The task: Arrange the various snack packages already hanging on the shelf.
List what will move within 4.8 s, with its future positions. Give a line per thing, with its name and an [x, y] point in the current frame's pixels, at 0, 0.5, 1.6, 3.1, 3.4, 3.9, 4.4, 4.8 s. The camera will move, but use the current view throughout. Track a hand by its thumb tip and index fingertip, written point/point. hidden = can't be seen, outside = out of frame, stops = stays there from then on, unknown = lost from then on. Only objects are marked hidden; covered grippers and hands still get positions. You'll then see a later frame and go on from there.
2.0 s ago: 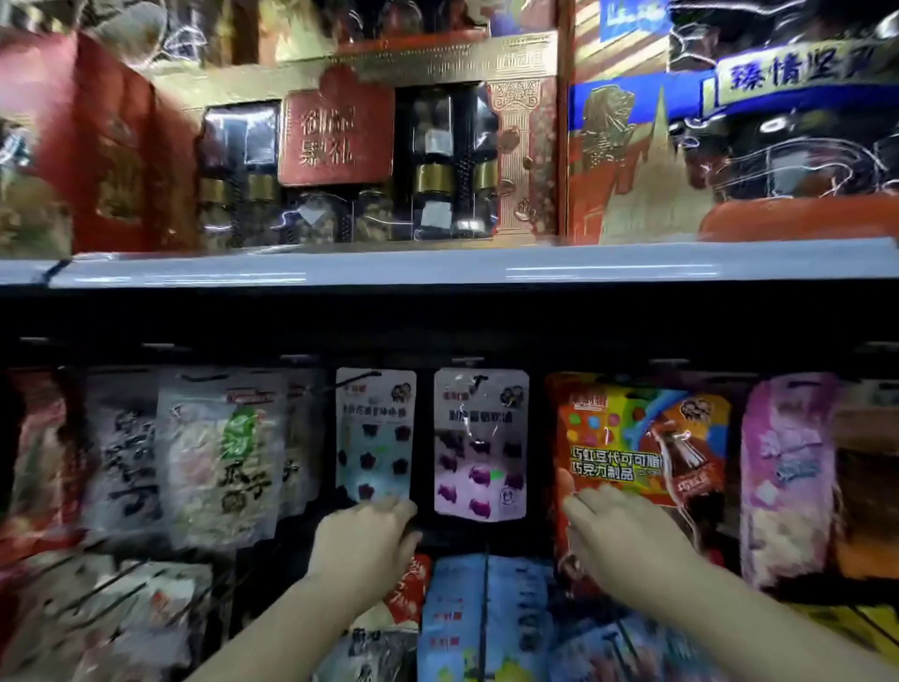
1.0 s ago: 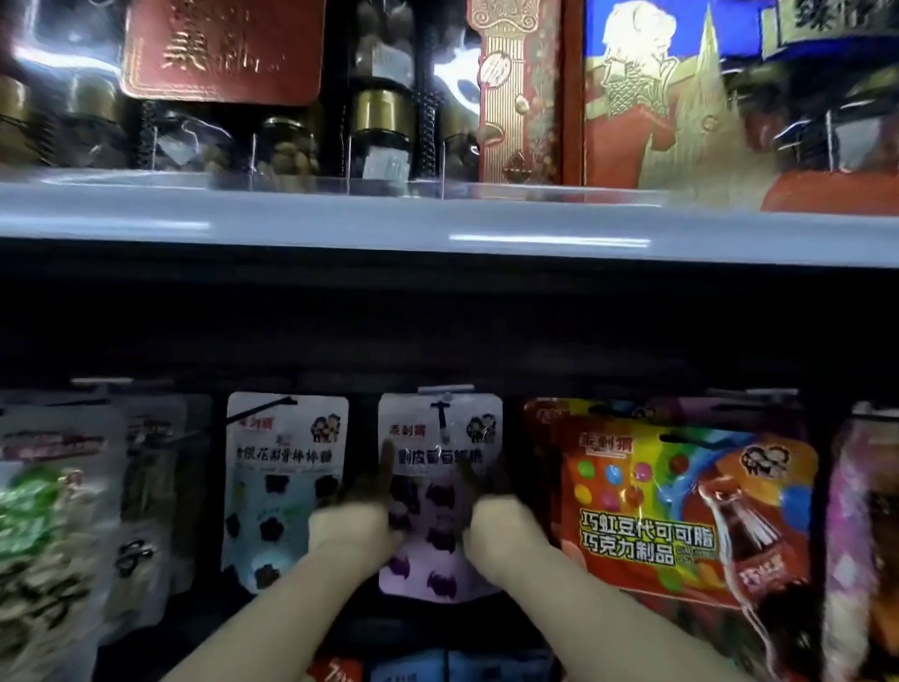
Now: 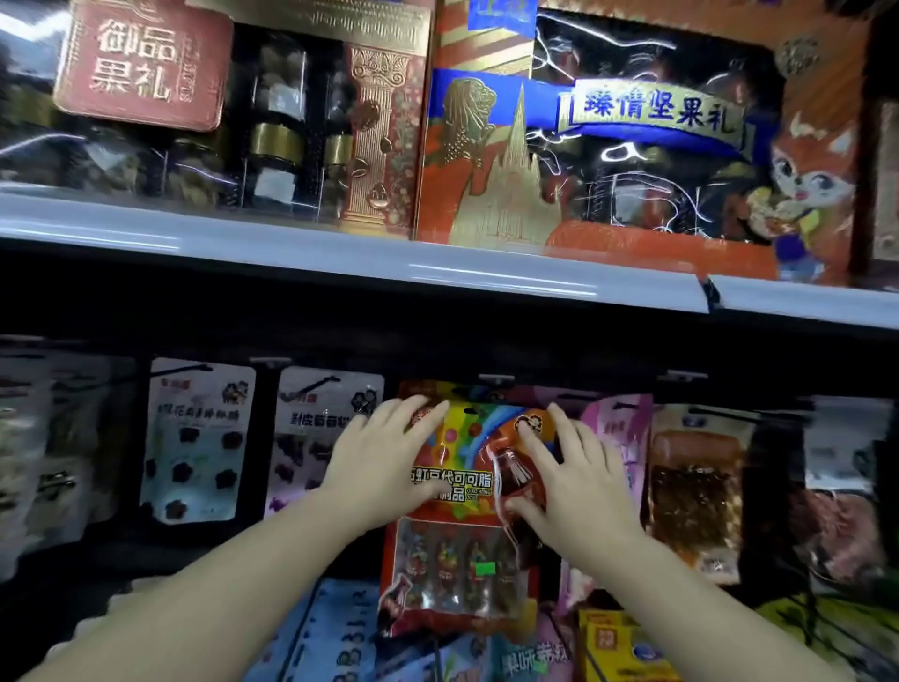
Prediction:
orange chocolate bean candy bag: [466, 513] [452, 483] [454, 481] stops
pink Squashies candy bag: [615, 471] [615, 471] [615, 471] [575, 482] [553, 477] [564, 477] [575, 464] [575, 464]
left hand: [457, 478]/[449, 389] [445, 453]/[419, 432] [379, 535]/[374, 508] [546, 481]/[537, 505] [526, 471]/[511, 469] [535, 488]/[510, 507] [401, 617]/[366, 633] outside
right hand: [512, 534]/[535, 454] [491, 459]/[502, 420] [535, 566]/[532, 536] [644, 484]/[642, 499] [632, 495]/[625, 503] [637, 495]/[643, 503] [622, 603]/[624, 591] outside

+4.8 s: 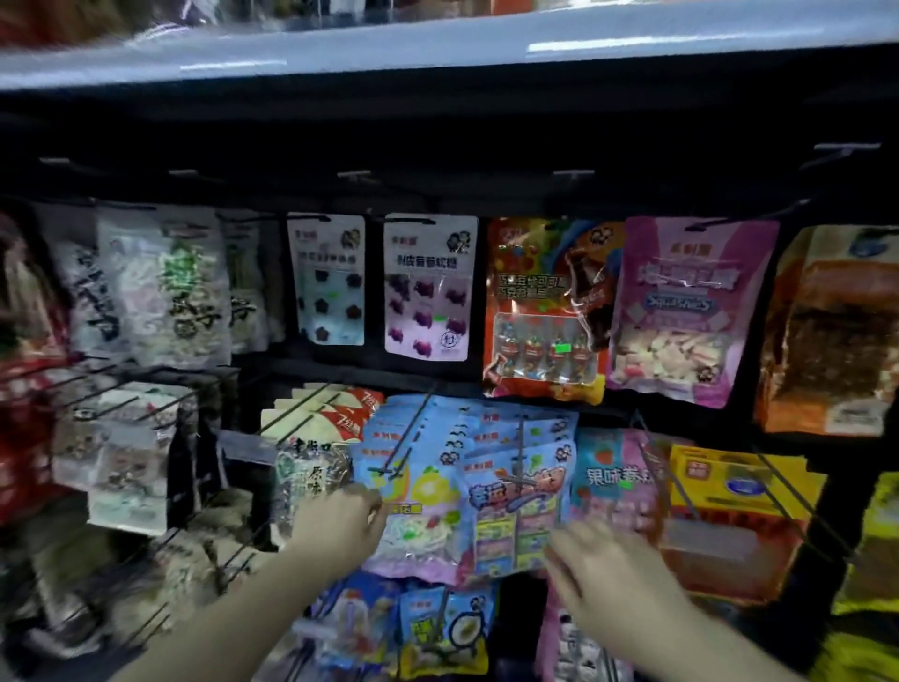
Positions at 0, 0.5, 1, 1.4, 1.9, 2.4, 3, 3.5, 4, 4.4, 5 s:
blue lucky box candy bag: [517, 509] [517, 509] [517, 509] [517, 509] [517, 509] [517, 509] [520, 494] [520, 482] [519, 487] stops
left hand: [394, 498]/[381, 507] [359, 452]/[356, 456] [373, 429]/[368, 440] [373, 437]/[366, 446] [413, 483]/[395, 486] [461, 501]/[450, 486] [474, 475]/[464, 486] [469, 440]/[459, 450] [476, 467]/[454, 484] [479, 525]/[467, 532] unknown
right hand: [546, 568]/[561, 584] [444, 487]/[454, 459] [442, 464]/[470, 441] [442, 481]/[458, 448] [498, 523]/[498, 519] [589, 505]/[593, 489] [549, 475]/[567, 453] [568, 457]/[583, 472] [596, 511]/[594, 493] [632, 632]/[636, 593] [821, 626]/[825, 610]

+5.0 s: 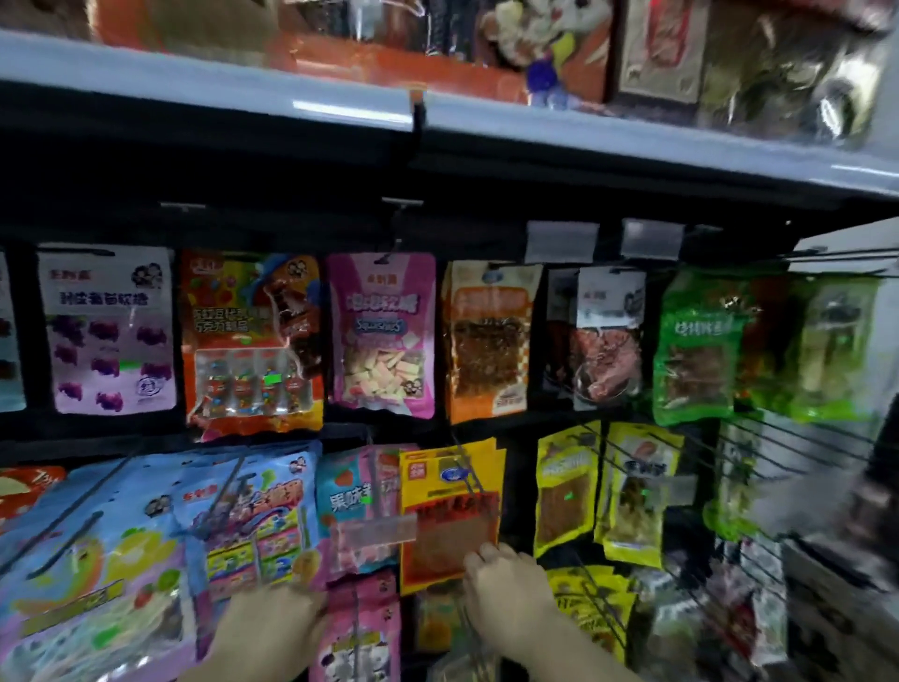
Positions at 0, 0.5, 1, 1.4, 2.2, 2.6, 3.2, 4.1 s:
white and black pork jerky pouch: [607, 337] [607, 337] [607, 337] [597, 340] [576, 338] [605, 328] [597, 324] [597, 324]
green fish skin snack bag: [698, 347] [698, 347] [698, 347] [698, 347] [698, 347] [675, 353] [670, 356] [641, 359]
right hand: [460, 575]/[473, 561] [646, 499]/[649, 471] [658, 345]/[653, 334] [624, 338]/[638, 330] [624, 336]/[621, 325] [699, 371]/[711, 361] [752, 351]/[749, 337] [712, 331]/[705, 338]

